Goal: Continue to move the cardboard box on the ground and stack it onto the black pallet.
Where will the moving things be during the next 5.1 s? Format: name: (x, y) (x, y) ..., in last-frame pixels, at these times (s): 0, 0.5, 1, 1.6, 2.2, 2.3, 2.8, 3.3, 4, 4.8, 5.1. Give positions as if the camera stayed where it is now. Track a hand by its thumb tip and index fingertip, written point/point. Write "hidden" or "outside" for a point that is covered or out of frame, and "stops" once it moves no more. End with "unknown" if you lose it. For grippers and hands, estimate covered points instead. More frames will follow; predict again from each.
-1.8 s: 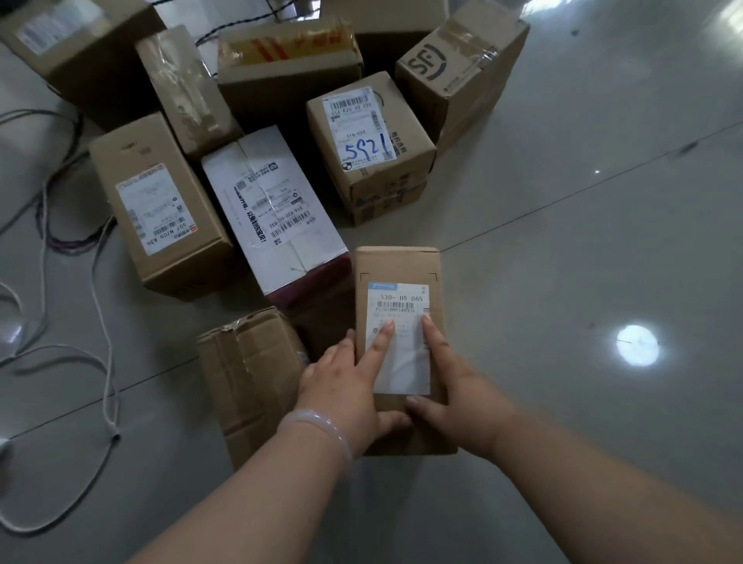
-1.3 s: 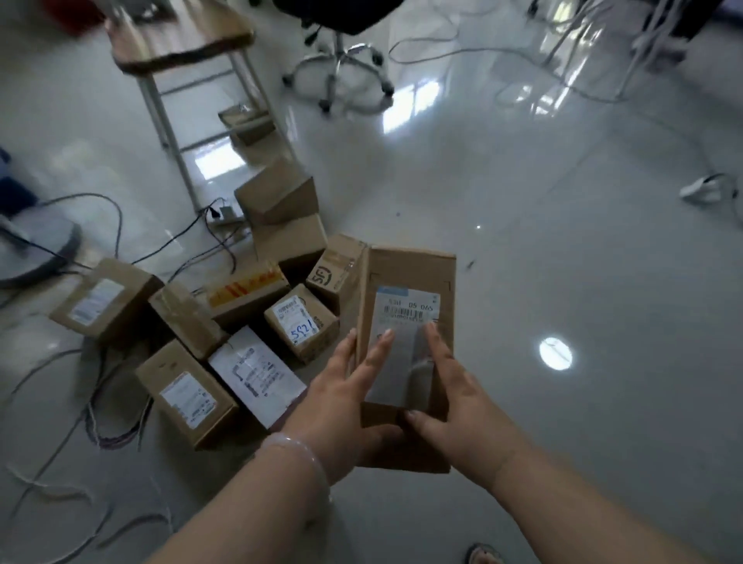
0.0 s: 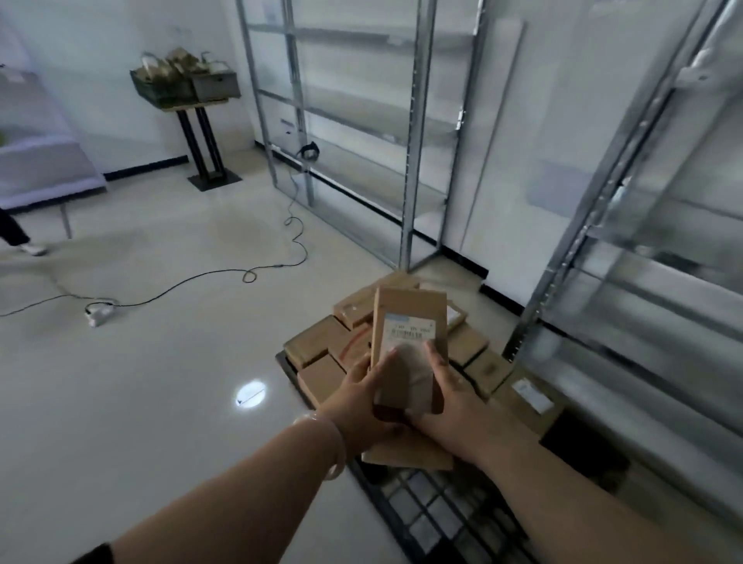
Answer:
narrow brown box with white and blue label: (409, 374) (429, 374) (450, 424) (449, 445) (451, 436) (452, 435) (458, 428) (462, 423) (464, 421) stops
left hand: (402, 423)/(398, 342) (410, 398)/(424, 341) (438, 431)/(451, 395) (438, 453)/(449, 428) (426, 453)/(435, 429) (423, 456)/(434, 441) (427, 460)/(435, 446) (435, 450)/(443, 428) (439, 446)/(448, 424) (412, 417)/(411, 388) (378, 396)/(373, 368)
right hand: (402, 406)/(432, 336) (412, 382)/(455, 345) (436, 423)/(473, 406) (436, 444)/(466, 432) (427, 456)/(452, 446) (429, 456)/(455, 446) (429, 459)/(452, 440) (431, 454)/(455, 435) (431, 449)/(454, 429) (402, 428)/(413, 400) (374, 408)/(380, 379)

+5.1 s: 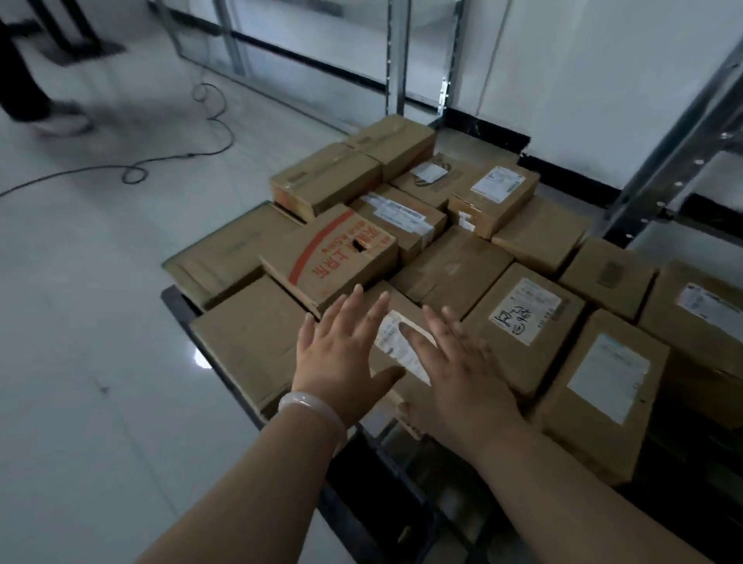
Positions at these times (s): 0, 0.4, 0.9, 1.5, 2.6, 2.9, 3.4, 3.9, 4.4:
left hand: (405, 361)/(384, 284) (252, 248)/(162, 72) unknown
right hand: (394, 394)/(403, 314) (233, 320)/(248, 163) unknown

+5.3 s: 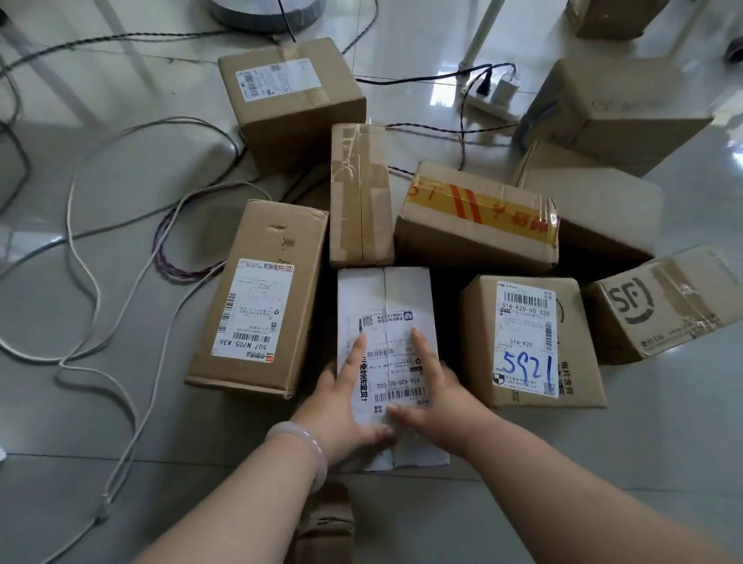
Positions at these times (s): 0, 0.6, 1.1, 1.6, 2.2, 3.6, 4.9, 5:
white box with pink sides: (389, 363) (421, 261) hidden hidden hidden hidden hidden hidden
left hand: (395, 431)/(361, 334) (441, 438)/(351, 136) unknown
right hand: (386, 408)/(413, 326) (425, 356)/(478, 140) unknown

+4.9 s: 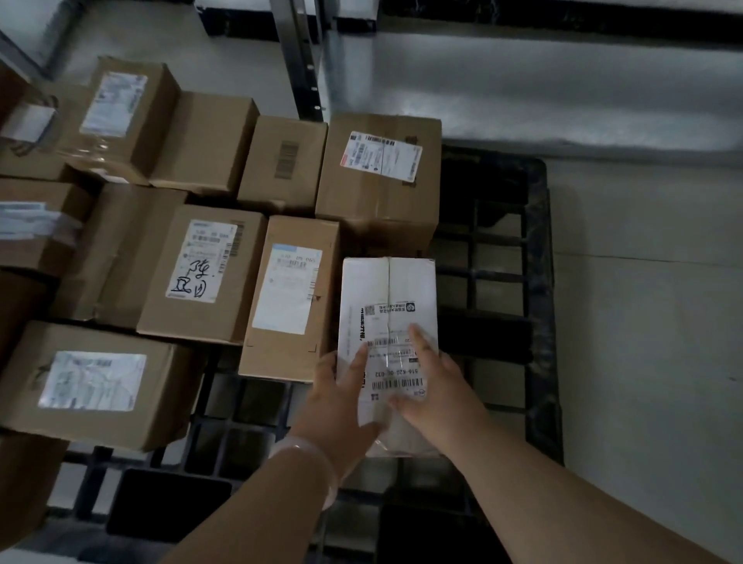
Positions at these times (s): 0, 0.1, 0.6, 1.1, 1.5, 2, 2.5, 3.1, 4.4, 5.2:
white box with pink sides: (389, 351) (383, 349) (376, 354) (369, 335) (345, 381) stops
left hand: (390, 412)/(362, 335) (384, 403)/(362, 337) (363, 528)/(357, 423) (357, 428)/(362, 372) (337, 418)/(332, 346) unknown
right hand: (387, 389)/(413, 318) (385, 381)/(408, 319) (377, 538)/(388, 429) (389, 447)/(395, 383) (380, 430)/(392, 342) unknown

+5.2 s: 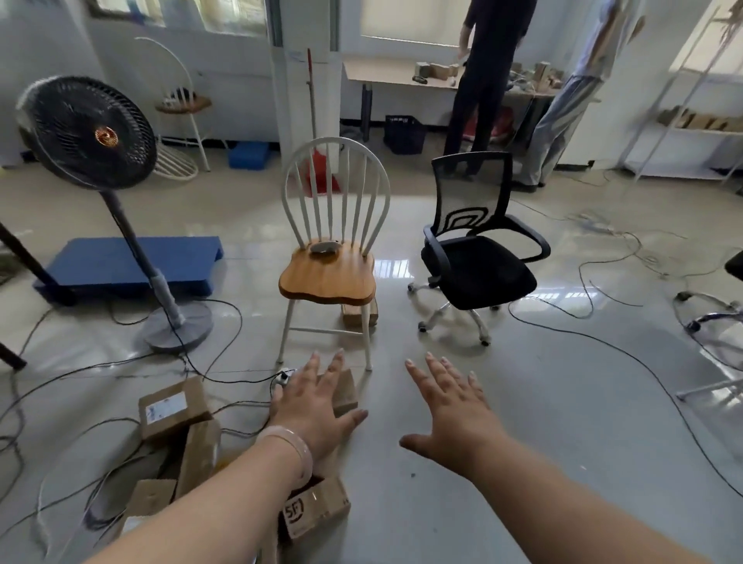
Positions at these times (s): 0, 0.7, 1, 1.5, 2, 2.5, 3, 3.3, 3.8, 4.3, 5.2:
brown box with blue OSM lettering: (342, 390) (342, 390) (342, 390) (342, 390) (342, 390) (327, 398) (323, 387) (316, 372) (308, 354) (403, 460) hidden
left hand: (365, 403)/(338, 346) (363, 316)/(329, 285) (339, 309)/(303, 284) (351, 310)/(312, 312) (356, 353)/(327, 362) (343, 391)/(319, 397) (345, 385)/(311, 385) (341, 371)/(302, 369) (349, 350)/(289, 354) (455, 429)/(425, 522) unknown
right hand: (398, 429)/(410, 352) (388, 317)/(374, 267) (369, 307)/(351, 265) (363, 293)/(331, 273) (357, 345)/(331, 335) (340, 390)/(314, 381) (335, 385)/(314, 368) (331, 370)/(307, 350) (343, 349)/(291, 319) (443, 432)/(380, 420) unknown

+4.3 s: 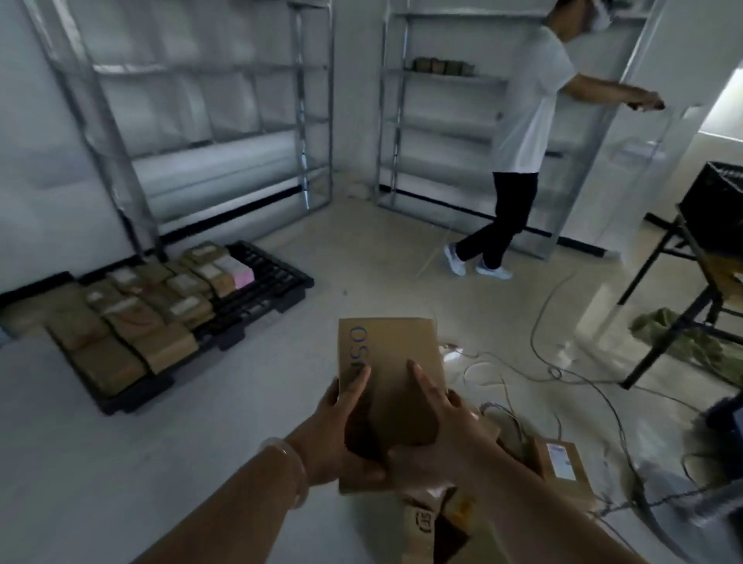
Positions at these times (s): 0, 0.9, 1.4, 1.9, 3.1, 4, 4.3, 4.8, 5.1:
brown box with blue OSM lettering: (391, 401) (193, 270) (190, 224) (217, 200) (238, 210) (224, 288) (223, 288) (220, 288) (217, 277)
left hand: (382, 469)/(360, 361) (183, 310)/(167, 246) (185, 250)/(169, 207) (211, 220)/(201, 188) (245, 218)/(225, 207) (231, 299)/(213, 283) (229, 299)/(211, 283) (226, 298)/(208, 287) (221, 284)/(205, 274)
right hand: (387, 449)/(417, 359) (186, 294)/(211, 238) (189, 237)/(201, 201) (214, 210)/(227, 184) (244, 214)/(240, 201) (231, 294)/(226, 279) (229, 295)/(223, 279) (226, 293)/(221, 279) (229, 279)/(223, 267)

